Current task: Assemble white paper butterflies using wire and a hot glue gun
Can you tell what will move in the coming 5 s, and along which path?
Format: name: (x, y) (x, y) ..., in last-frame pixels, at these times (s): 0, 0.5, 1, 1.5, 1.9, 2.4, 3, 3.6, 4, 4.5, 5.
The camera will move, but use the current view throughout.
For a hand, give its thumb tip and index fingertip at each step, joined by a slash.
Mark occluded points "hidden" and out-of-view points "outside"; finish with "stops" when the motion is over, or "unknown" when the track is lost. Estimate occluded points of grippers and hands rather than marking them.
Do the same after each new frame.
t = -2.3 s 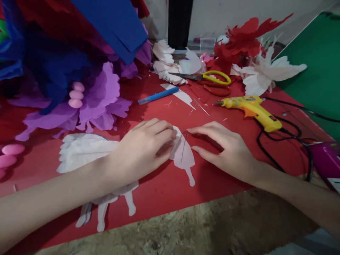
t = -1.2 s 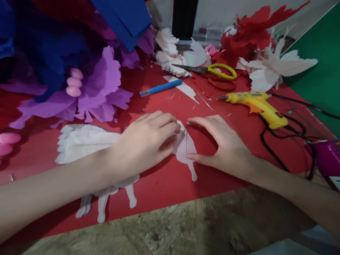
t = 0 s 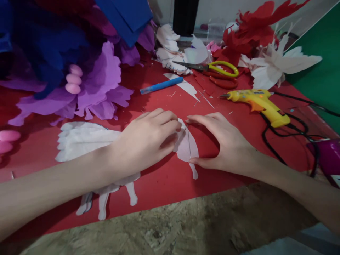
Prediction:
yellow hot glue gun: (259, 101) (259, 101) (259, 101) (259, 101) (259, 101) (260, 99) (257, 99) (257, 99) (268, 96) stops
left hand: (177, 135)/(177, 135) (177, 135)/(178, 134) (177, 136)/(178, 134) (176, 135)/(177, 135) (178, 137)/(178, 135) (177, 135)/(187, 135) (191, 154)/(191, 132) (192, 163)/(193, 128) (192, 163)/(193, 129) (177, 139)/(194, 131) (185, 135)/(181, 144)
right hand: (189, 156)/(187, 121) (189, 157)/(186, 121) (185, 156)/(184, 123) (192, 155)/(186, 122) (191, 157)/(187, 120) (250, 105)/(252, 92) (258, 114)/(263, 111) (260, 112)/(264, 104) (215, 152)/(197, 149) (212, 153)/(194, 149) (211, 153)/(193, 150)

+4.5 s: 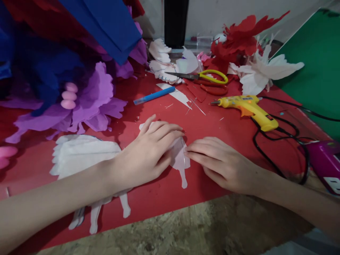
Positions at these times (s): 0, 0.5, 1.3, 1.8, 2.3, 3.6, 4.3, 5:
yellow hot glue gun: (248, 106) (248, 106) (248, 106) (248, 106) (248, 106) (248, 106) (247, 106) (227, 112)
left hand: (169, 148)/(185, 139) (175, 145)/(172, 153) (186, 164)/(184, 137) (183, 164)/(184, 136) (183, 160)/(184, 138) (183, 165)/(184, 136) (183, 166)/(184, 136) (183, 169)/(183, 137)
right hand: (202, 161)/(186, 158) (201, 161)/(185, 158) (203, 162)/(186, 158) (201, 162)/(186, 158) (202, 162)/(186, 158) (223, 136)/(209, 137) (254, 117)/(254, 110) (229, 132)/(230, 115)

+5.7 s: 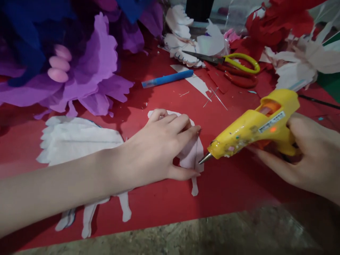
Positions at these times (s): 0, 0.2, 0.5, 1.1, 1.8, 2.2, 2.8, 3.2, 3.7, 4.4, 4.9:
yellow hot glue gun: (260, 125) (257, 127) (257, 124) (261, 115) (271, 110) (262, 127) (258, 129) (262, 124) (263, 113) (269, 112) (272, 120)
left hand: (198, 170)/(199, 134) (196, 172)/(198, 134) (196, 172)/(195, 138) (196, 173)/(193, 140) stops
right hand: (255, 148)/(283, 144) (252, 149)/(272, 142) (250, 148)/(275, 142) (253, 137)/(269, 127) (245, 142)/(286, 127) (242, 153)/(270, 135) (239, 154)/(265, 135) (239, 148)/(274, 133) (235, 138)/(281, 130) (238, 139)/(281, 130) (240, 144)/(284, 135)

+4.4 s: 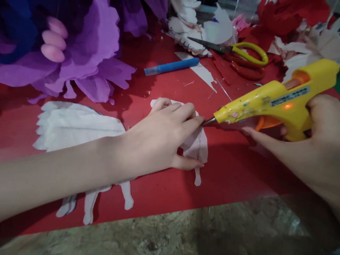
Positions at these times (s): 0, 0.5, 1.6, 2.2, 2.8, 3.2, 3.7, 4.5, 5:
yellow hot glue gun: (279, 101) (283, 110) (280, 108) (276, 105) (269, 112) (274, 92) (287, 82) (285, 93) (322, 85)
white paper butterfly wing: (193, 142) (193, 142) (193, 142) (193, 142) (194, 141) (193, 138) (207, 130) (190, 126) (191, 124)
short thin wire: (200, 141) (200, 141) (200, 141) (200, 141) (200, 143) (202, 142) (221, 143) hidden hidden
left hand: (197, 163)/(196, 129) (198, 163)/(196, 132) (197, 163)/(197, 131) (197, 164)/(197, 130) (198, 163)/(201, 126) (199, 162)/(205, 123) (211, 92)/(193, 102) (199, 201)/(205, 139) (226, 193)/(208, 122)
right hand: (244, 130)/(287, 122) (246, 134)/(291, 126) (247, 137)/(293, 128) (245, 132)/(293, 127) (255, 134)/(290, 124) (266, 119)/(277, 101) (283, 103)/(282, 104) (288, 108)/(295, 105) (283, 108)/(265, 100)

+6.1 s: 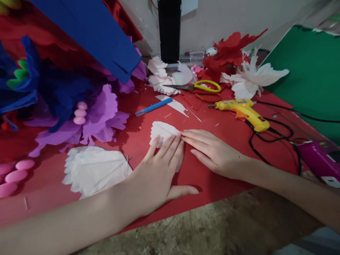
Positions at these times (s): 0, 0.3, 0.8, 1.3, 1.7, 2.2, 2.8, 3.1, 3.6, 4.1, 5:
white paper butterfly wing: (167, 140) (167, 140) (167, 141) (167, 141) (171, 147) (174, 142) (170, 135) (171, 134) (181, 139) (181, 150) (177, 156)
left hand: (201, 197)/(184, 145) (202, 202)/(185, 144) (198, 203)/(183, 150) (197, 216)/(183, 157) (183, 178)/(182, 144) (177, 170)/(184, 149) (172, 159)/(177, 149) (169, 157)/(175, 142) (171, 144)/(178, 148) (175, 142)/(178, 145) (175, 148)/(179, 151)
right hand: (193, 150)/(178, 139) (193, 151)/(179, 140) (192, 151)/(179, 140) (192, 151)/(179, 140) (192, 155)/(184, 147) (189, 160)/(187, 156) (187, 156)/(184, 148) (178, 153)/(177, 144) (174, 155)/(175, 140) (179, 137)/(181, 135) (176, 151)/(183, 148)

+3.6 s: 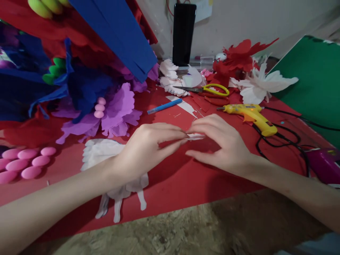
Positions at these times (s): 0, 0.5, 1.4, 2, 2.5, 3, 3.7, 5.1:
white paper butterfly wing: (194, 136) (195, 146) (189, 151) (206, 150) (206, 151) (200, 144) (200, 145) (188, 153)
left hand: (185, 140)/(190, 144) (191, 137)/(192, 141) (188, 144)/(192, 147) (193, 152)/(199, 154) (197, 154)/(199, 156) (195, 156)/(196, 156) (194, 155)/(197, 162) (175, 119)/(165, 137)
right hand: (187, 150)/(188, 137) (194, 133)/(195, 132) (189, 147)/(195, 145) (192, 146)/(191, 149) (195, 146)/(195, 146) (197, 148)/(195, 149) (198, 150)/(196, 152) (184, 149)/(187, 150)

